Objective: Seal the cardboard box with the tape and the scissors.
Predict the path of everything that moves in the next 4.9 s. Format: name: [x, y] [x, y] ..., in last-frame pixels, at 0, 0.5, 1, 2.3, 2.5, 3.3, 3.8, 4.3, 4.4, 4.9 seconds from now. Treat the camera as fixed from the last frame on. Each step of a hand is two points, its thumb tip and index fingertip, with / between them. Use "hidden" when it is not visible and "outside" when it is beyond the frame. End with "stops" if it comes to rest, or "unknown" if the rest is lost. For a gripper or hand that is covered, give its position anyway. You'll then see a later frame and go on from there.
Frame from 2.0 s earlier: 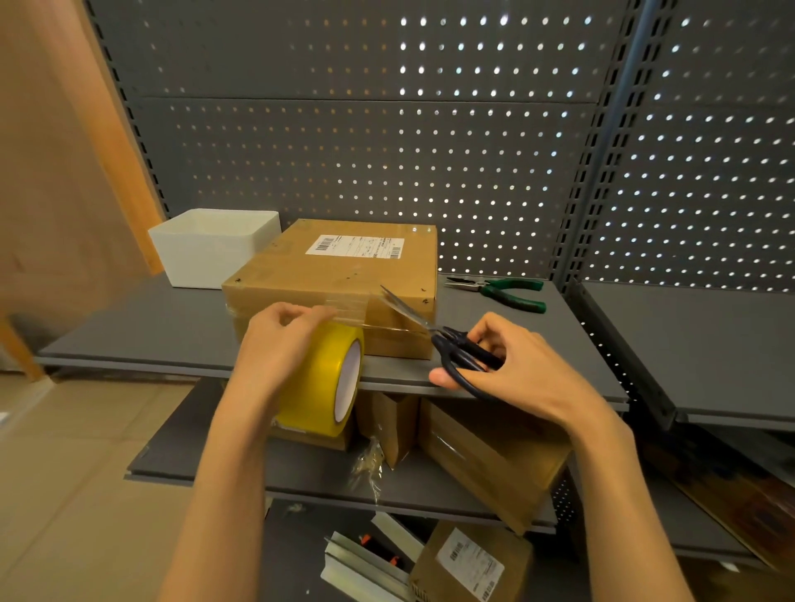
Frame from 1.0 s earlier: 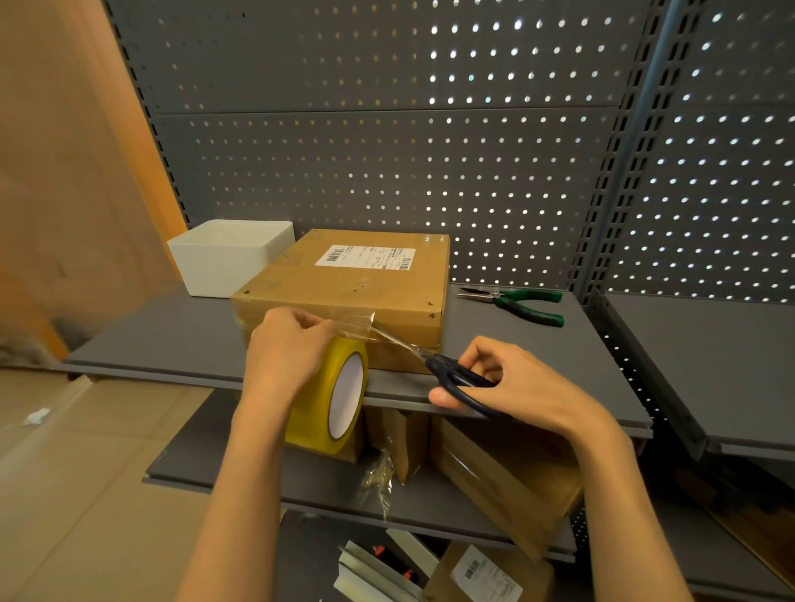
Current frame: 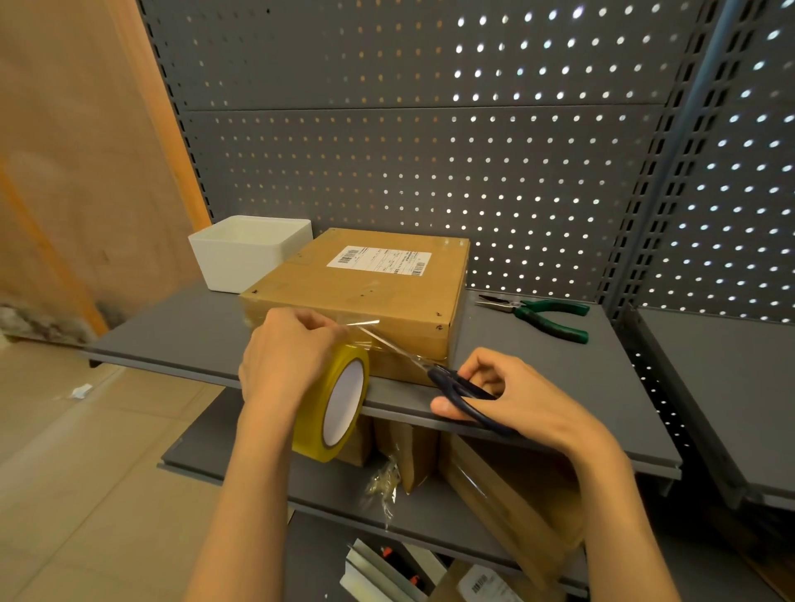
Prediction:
yellow tape roll: [332, 402] [330, 398] [326, 398] [316, 402] [316, 408] [309, 420] [272, 385] [279, 366] [286, 364] [240, 335]
black-handled scissors: [439, 375] [433, 371] [416, 366] [379, 375] [377, 383] [361, 408] [430, 305] [510, 368] [512, 370] [500, 375]
left hand: [344, 317]/[343, 329] [337, 312]/[340, 323] [338, 314]/[342, 325] [316, 315]/[320, 331] [307, 320]/[314, 335] [292, 347]/[290, 384] [265, 333]/[268, 366] [267, 337]/[283, 359] [275, 337]/[289, 361] [246, 325]/[250, 336]
right hand: [440, 405]/[452, 384] [431, 393]/[442, 389] [409, 382]/[432, 387] [376, 395]/[394, 409] [373, 404]/[393, 418] [355, 432]/[379, 438] [434, 346]/[440, 323] [519, 377]/[537, 372] [518, 381]/[538, 375] [491, 334]/[501, 317]

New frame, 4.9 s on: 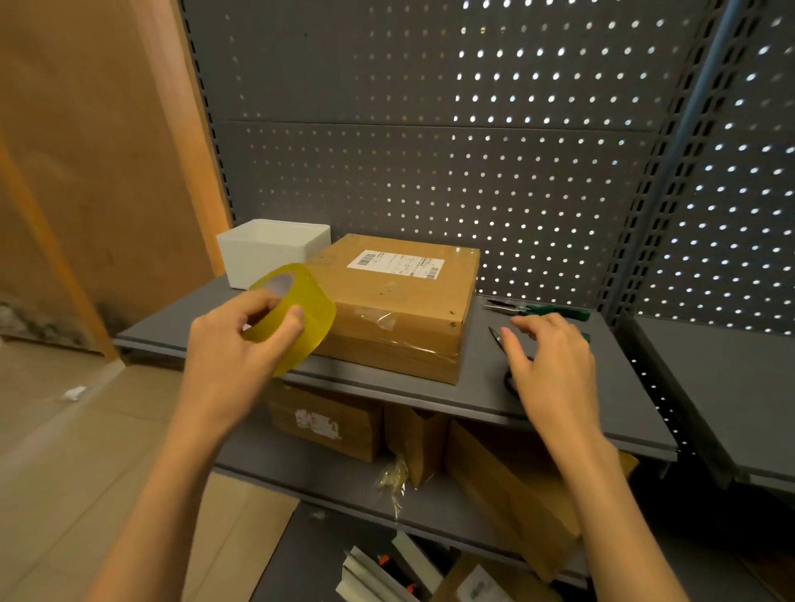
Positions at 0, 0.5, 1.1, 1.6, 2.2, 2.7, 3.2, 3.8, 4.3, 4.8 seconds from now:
yellow tape roll: [288, 318] [186, 308] [211, 309] stops
left hand: [298, 307]/[299, 318] [213, 305]/[195, 319] [234, 310]/[217, 325] [346, 287]/[366, 255] [359, 294]/[381, 279] [369, 303]/[394, 276] [378, 312]/[392, 276] [382, 312]/[392, 280] [359, 305]/[370, 287] [204, 296]/[217, 281]
right hand: [506, 327]/[514, 314] [380, 285]/[381, 279] [386, 296]/[391, 288] [371, 292]/[383, 268] [387, 303]/[389, 281] [382, 305]/[401, 296] [385, 302]/[397, 269] [381, 299]/[397, 276] [382, 292]/[392, 279] [321, 291]/[325, 281]

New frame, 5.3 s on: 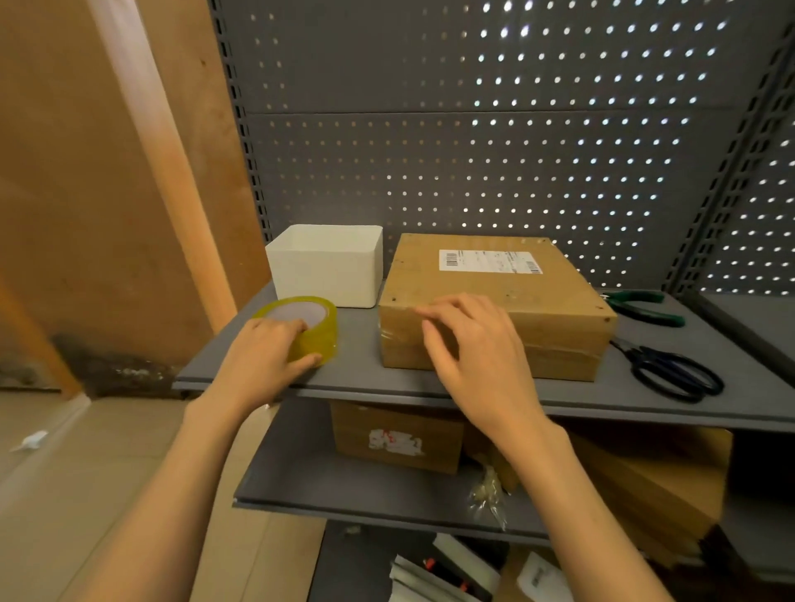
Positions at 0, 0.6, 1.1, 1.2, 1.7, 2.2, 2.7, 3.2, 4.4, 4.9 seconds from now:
yellow tape roll: [296, 330] [471, 293] [669, 380] [687, 383] [750, 388] [667, 397] [645, 387] [631, 375] [607, 383] [619, 405]
left hand: [322, 348]/[306, 331] [515, 262]/[480, 263] [749, 356]/[690, 349] [777, 363]/[701, 352] outside/[761, 362] [705, 339]/[677, 359] [680, 332]/[655, 346] [665, 323]/[644, 336] [632, 325]/[625, 345] [627, 343]/[629, 359]
right hand: [426, 323]/[418, 311] [547, 249]/[535, 225] [651, 323]/[635, 308] [671, 329]/[655, 315] [732, 329]/[720, 324] [692, 267]/[684, 270] [588, 264]/[584, 264] [559, 282]/[555, 280] [582, 297]/[549, 281] [569, 300]/[543, 279]

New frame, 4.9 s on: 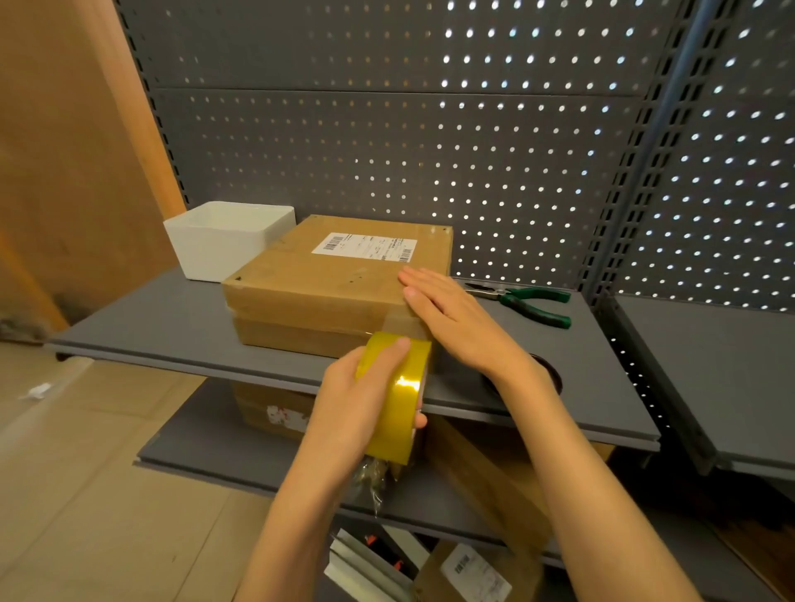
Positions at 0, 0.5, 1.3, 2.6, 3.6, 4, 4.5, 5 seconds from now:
yellow tape roll: [394, 397] [402, 406] [394, 407] [386, 402] [381, 397] [381, 398] [381, 403] [386, 419]
black-handled scissors: [542, 370] [542, 370] [510, 362] [540, 397] [491, 370] [480, 360] [477, 367] [474, 388]
left hand: [409, 337]/[413, 353] [414, 336]/[416, 362] [405, 316]/[386, 325] [403, 313]/[398, 328] [395, 313]/[398, 322] [392, 314]/[397, 322] [385, 315]/[391, 336] [382, 328]/[391, 339]
right hand: [406, 290]/[398, 268] [404, 293]/[398, 265] [511, 367]/[523, 355] [532, 434]/[540, 403] [486, 389]/[486, 394] [476, 374]/[488, 393] [473, 385]/[489, 399] [468, 411]/[484, 420]

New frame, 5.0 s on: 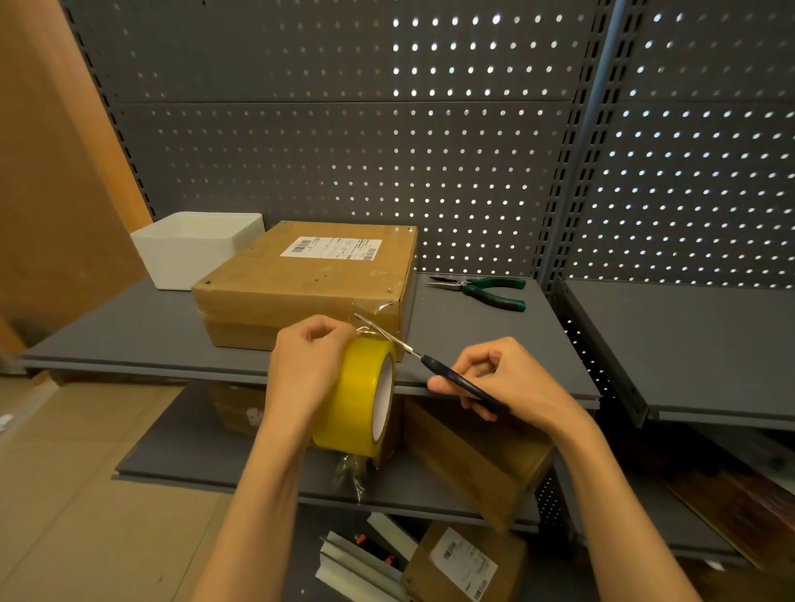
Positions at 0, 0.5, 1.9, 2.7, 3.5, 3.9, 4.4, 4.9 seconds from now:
yellow tape roll: [354, 396] [355, 411] [283, 360] [168, 295] [130, 316] stops
black-handled scissors: [434, 364] [428, 380] [451, 340] [486, 355] stops
left hand: [349, 318]/[358, 327] [344, 336]/[352, 341] [285, 297]/[281, 282] [179, 277]/[172, 264] [141, 324]/[143, 314] [166, 255]/[196, 244] [352, 295]/[372, 269] [371, 308]/[383, 266]
right hand: [428, 383]/[445, 393] [423, 402]/[435, 406] [453, 347]/[468, 334] [387, 270]/[386, 271] [334, 281]/[339, 281] [388, 269]/[384, 255] [386, 301]/[378, 275] [366, 300]/[371, 267]

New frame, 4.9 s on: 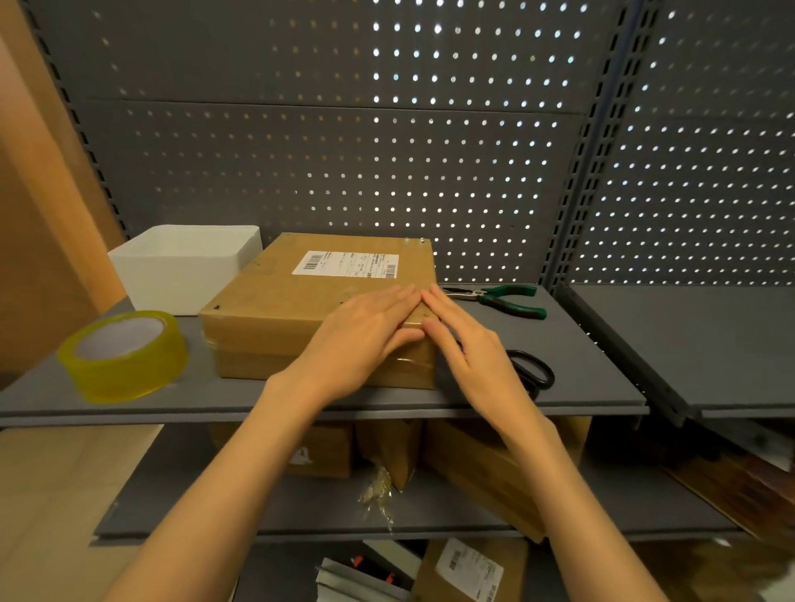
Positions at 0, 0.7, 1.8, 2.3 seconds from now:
flat cardboard box with white shipping label: [329, 303] [329, 303] [341, 297] [342, 244]
left hand: [427, 329]/[428, 282] [422, 327]/[421, 279] [229, 300]/[241, 299] [220, 320]/[227, 296]
right hand: [421, 321]/[417, 284] [421, 332]/[417, 293] [412, 301]/[421, 292] [420, 320]/[450, 264]

